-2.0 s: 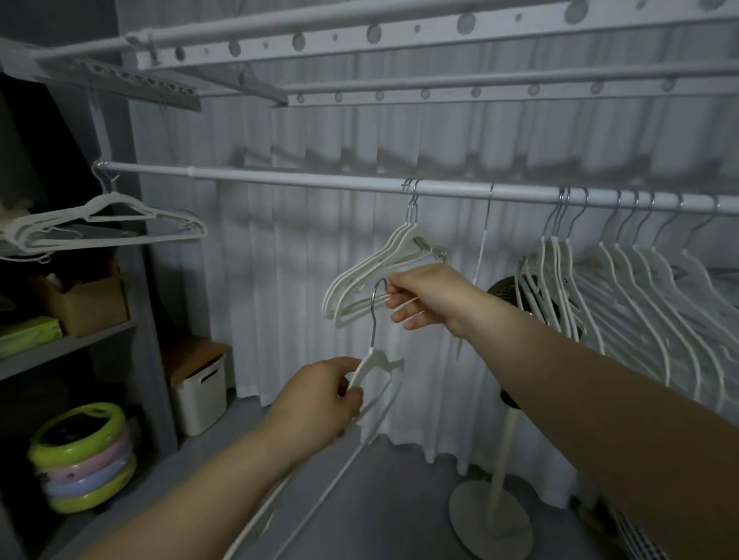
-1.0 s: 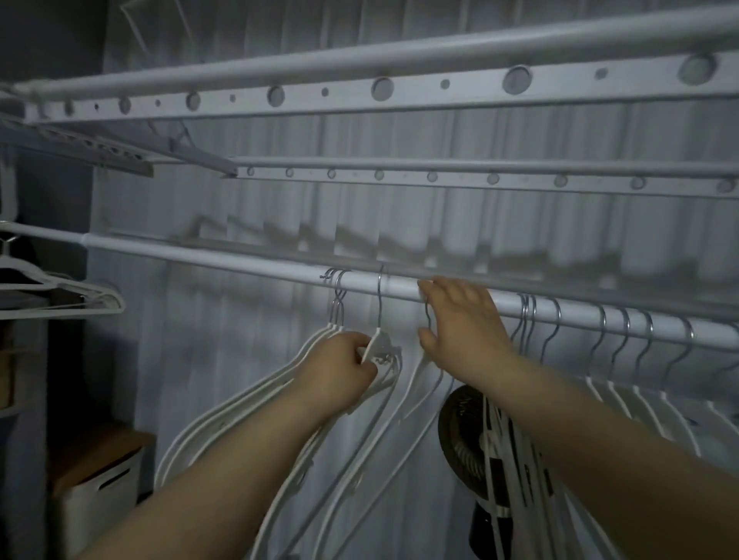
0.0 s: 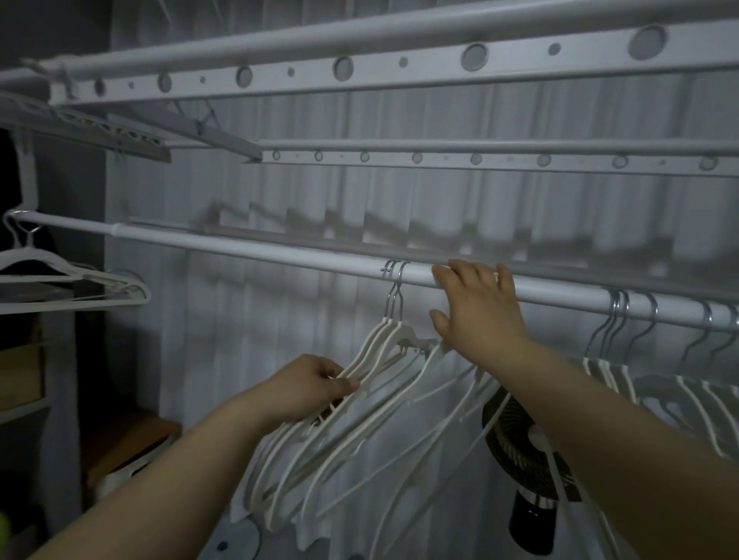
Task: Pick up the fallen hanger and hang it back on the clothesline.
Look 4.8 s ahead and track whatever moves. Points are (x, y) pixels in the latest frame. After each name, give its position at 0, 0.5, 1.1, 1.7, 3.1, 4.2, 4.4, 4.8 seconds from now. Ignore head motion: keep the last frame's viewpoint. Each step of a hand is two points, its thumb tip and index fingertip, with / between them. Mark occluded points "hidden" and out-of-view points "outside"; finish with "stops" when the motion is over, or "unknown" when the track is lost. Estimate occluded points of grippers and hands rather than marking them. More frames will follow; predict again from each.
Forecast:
white plastic hanger: (329, 398) (318, 385) (304, 375) (319, 363) outside outside outside (244, 426)
left hand: (359, 378)/(351, 394) (330, 366)/(331, 363) (300, 363)/(295, 361) (318, 334)/(302, 344) outside outside (57, 555)/outside (241, 404)/(251, 415)
right hand: (428, 306)/(431, 260) (441, 306)/(443, 261) (441, 307)/(441, 260) (441, 308)/(444, 259) outside (144, 427)/(123, 453) (292, 387)/(299, 378) (389, 299)/(388, 257)

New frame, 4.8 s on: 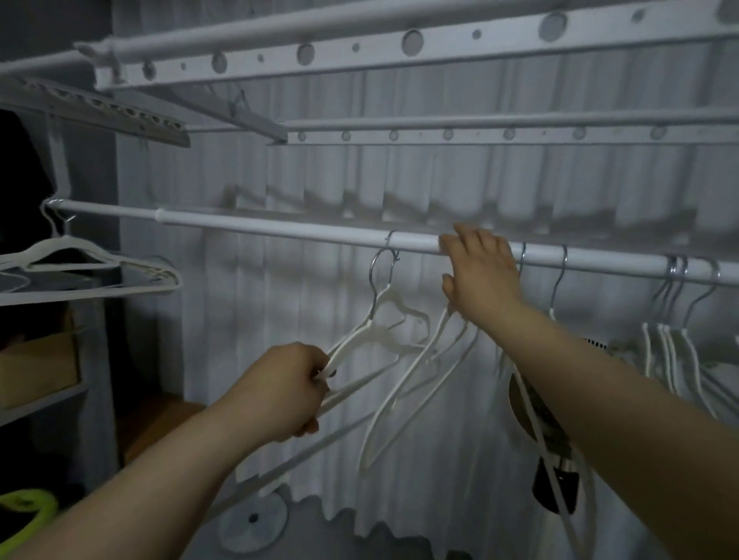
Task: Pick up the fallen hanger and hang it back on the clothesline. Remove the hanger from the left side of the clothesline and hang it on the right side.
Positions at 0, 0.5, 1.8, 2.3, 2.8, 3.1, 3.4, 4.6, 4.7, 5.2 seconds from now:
white plastic hanger: (346, 387) (405, 334) (440, 365) (440, 365) hidden hidden hidden hidden hidden hidden
white plastic hanger: (375, 323) (375, 323) (378, 321) (340, 369) (110, 467) outside outside (351, 363) (365, 363) (379, 370)
left hand: (322, 371)/(335, 380) (387, 318)/(398, 324) (353, 303)/(353, 313) (297, 356)/(302, 369) (21, 448)/(21, 474) outside (27, 491)/(47, 463) (352, 325)/(366, 320) (368, 325)/(380, 320) (391, 330)/(395, 339)
right hand: (444, 273)/(441, 232) (459, 265)/(455, 235) (449, 268)/(451, 239) (408, 272)/(409, 232) (148, 313)/(164, 333) (44, 342)/(35, 365) (98, 305)/(71, 327) (448, 262)/(447, 240) (447, 264)/(444, 237) (444, 259)/(441, 230)

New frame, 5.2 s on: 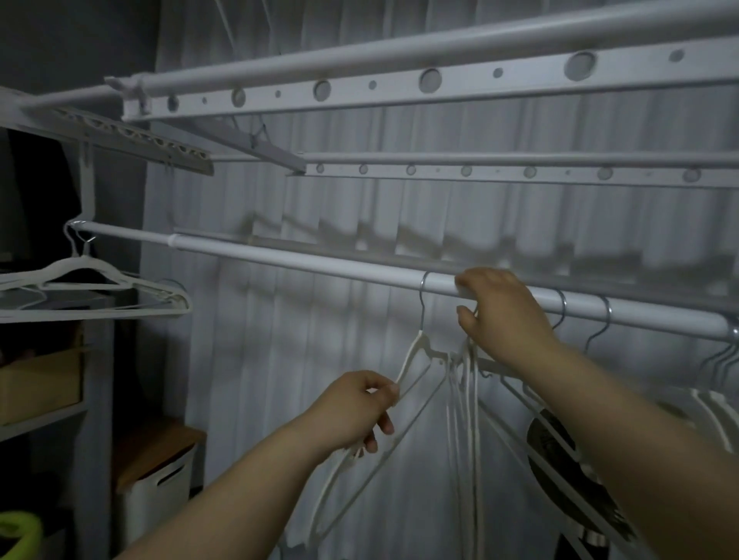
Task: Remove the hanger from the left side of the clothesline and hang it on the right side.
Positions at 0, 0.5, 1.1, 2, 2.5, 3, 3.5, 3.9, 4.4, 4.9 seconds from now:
white plastic hanger: hidden hidden outside (64, 292) (109, 321) (161, 329) stops
white plastic hanger: hidden hidden hidden outside outside (44, 281) (43, 282) (65, 276) (76, 277) (61, 281)
left hand: (396, 378)/(401, 388) (215, 357)/(215, 366) outside (19, 287)/(27, 282) (58, 293)/(72, 298) (37, 282)/(46, 275) (34, 275)/(49, 273) (67, 263)/(73, 260) (76, 263)/(82, 260) (60, 269)/(67, 264)
right hand: (457, 301)/(455, 270) (298, 270)/(294, 266) (99, 247)/(101, 234) (104, 233)/(118, 222) (100, 238)/(115, 219) (151, 239)/(153, 228) (161, 245)/(153, 228) (160, 243)/(153, 225) (163, 243)/(156, 225) (88, 237)/(93, 235)

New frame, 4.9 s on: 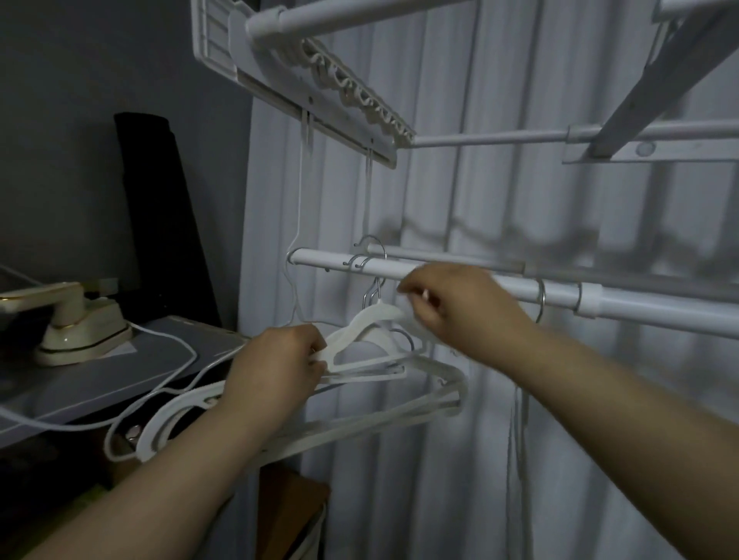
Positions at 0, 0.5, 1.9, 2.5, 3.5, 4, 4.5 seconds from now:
white plastic hanger: (352, 375) (347, 429) (384, 413) (408, 394) (413, 487) outside hidden
white plastic hanger: hidden (312, 383) (297, 386) (308, 336) (311, 389) (326, 376) (326, 376)
white plastic hanger: hidden (301, 377) (285, 374) (295, 330) (297, 381) (324, 376) (324, 376)
left hand: (324, 345)/(325, 332) (353, 391)/(375, 406) (283, 368)/(266, 400) (286, 349)/(272, 372) (273, 377)/(259, 409) (238, 479)/(251, 474) outside
right hand: (405, 291)/(394, 283) (351, 363)/(352, 378) (386, 320)/(387, 354) (395, 326)/(382, 348) (405, 401)/(405, 422) (391, 533)/(385, 553) unknown

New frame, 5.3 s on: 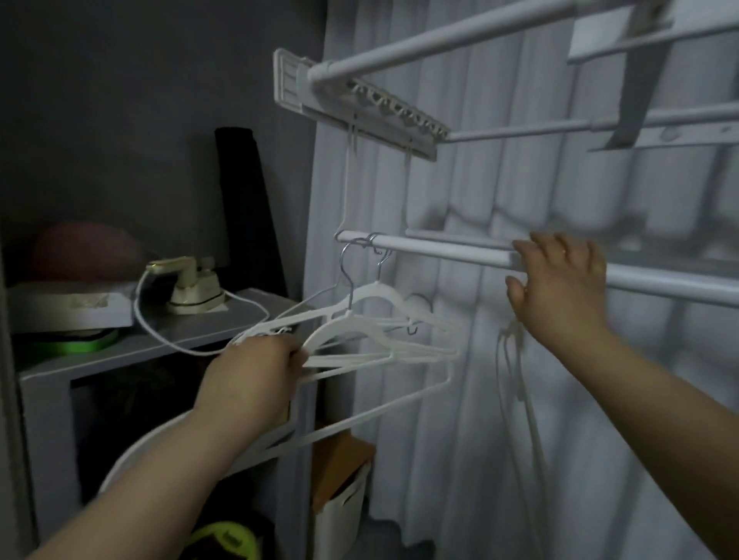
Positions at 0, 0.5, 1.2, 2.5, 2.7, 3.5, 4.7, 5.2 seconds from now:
white plastic hanger: (323, 381) (428, 353) (484, 395) stops
white plastic hanger: (364, 326) (364, 326) (364, 326) (363, 335) (358, 332) (399, 365) (401, 356) (410, 384)
white plastic hanger: (358, 321) (358, 321) (358, 321) (358, 321) (358, 321) (374, 344) (346, 291) (338, 311)
left hand: (306, 338)/(304, 346) (422, 313)/(412, 318) (385, 298)/(390, 299) (325, 294)/(324, 294) (317, 288)/(317, 289) (354, 308)/(355, 307) (328, 281)/(322, 298) (316, 305)/(313, 322)
right hand: (511, 280)/(519, 246) (527, 290)/(541, 264) (503, 277)/(536, 245) (525, 278)/(530, 254) (494, 277)/(500, 251) (431, 304)/(428, 296) (429, 304)/(436, 299) (438, 336)/(442, 334)

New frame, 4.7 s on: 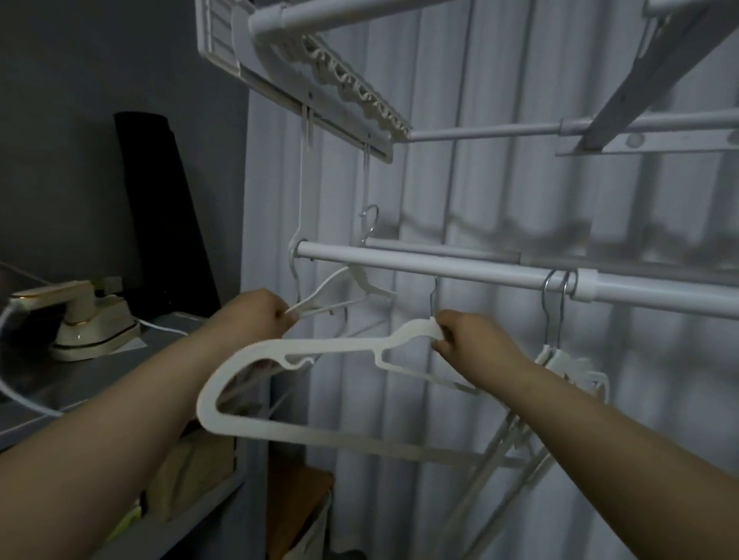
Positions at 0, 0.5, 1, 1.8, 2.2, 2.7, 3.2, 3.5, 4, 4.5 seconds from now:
white plastic hanger: (387, 393) (400, 426) (381, 527) outside hidden hidden (401, 505) (438, 436) (455, 434) (462, 436)
white plastic hanger: (323, 323) (315, 351) (333, 379) (333, 379) (333, 379) (333, 379) (333, 379) (333, 379) (333, 379) (325, 381)
left hand: (297, 311)/(290, 334) (282, 344)/(279, 367) (323, 429)/(337, 451) unknown
right hand: (426, 331)/(431, 323) (438, 369)/(440, 364) (417, 425)/(420, 408) unknown

